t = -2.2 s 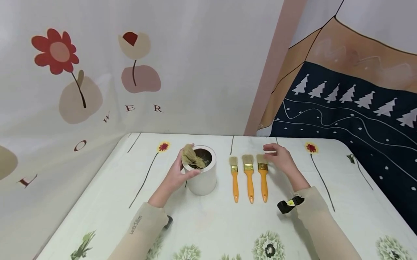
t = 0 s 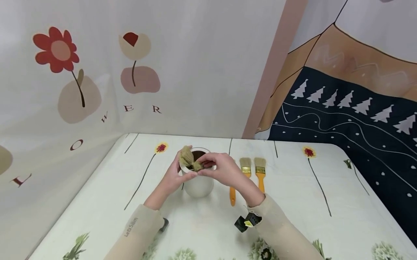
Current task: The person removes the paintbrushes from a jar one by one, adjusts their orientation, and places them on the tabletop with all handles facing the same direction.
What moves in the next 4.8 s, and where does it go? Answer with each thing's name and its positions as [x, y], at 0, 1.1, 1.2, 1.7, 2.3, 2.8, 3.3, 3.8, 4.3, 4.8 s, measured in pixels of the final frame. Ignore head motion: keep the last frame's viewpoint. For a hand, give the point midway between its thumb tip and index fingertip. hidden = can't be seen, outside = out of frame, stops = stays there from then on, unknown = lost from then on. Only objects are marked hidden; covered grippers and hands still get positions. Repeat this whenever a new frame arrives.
narrow orange-handled paintbrush: [197, 166] [200, 161] [204, 160] [227, 157] [261, 161] [274, 175] [274, 179] [273, 182] [272, 189] [272, 189]
right hand: [191, 169] [197, 156] [201, 153] [230, 136] [262, 137] [271, 150] [268, 162] [270, 164] [251, 152] [203, 151]

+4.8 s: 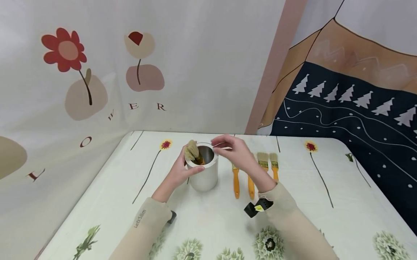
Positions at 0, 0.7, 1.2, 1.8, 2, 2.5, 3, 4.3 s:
wide orange-handled paintbrush: [193, 151] [194, 151] [202, 148] [236, 130] [252, 131] [282, 146] [286, 164] [284, 171]
right hand: [207, 146] [191, 153] [199, 144] [238, 123] [255, 124] [283, 135] [287, 151] [269, 145]

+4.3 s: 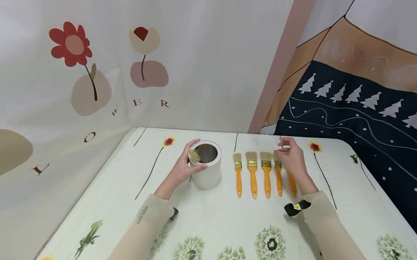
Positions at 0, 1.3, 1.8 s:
small orange-handled paintbrush: [194, 156] [194, 155] [227, 134]
right hand: [273, 144] [190, 156] [233, 119]

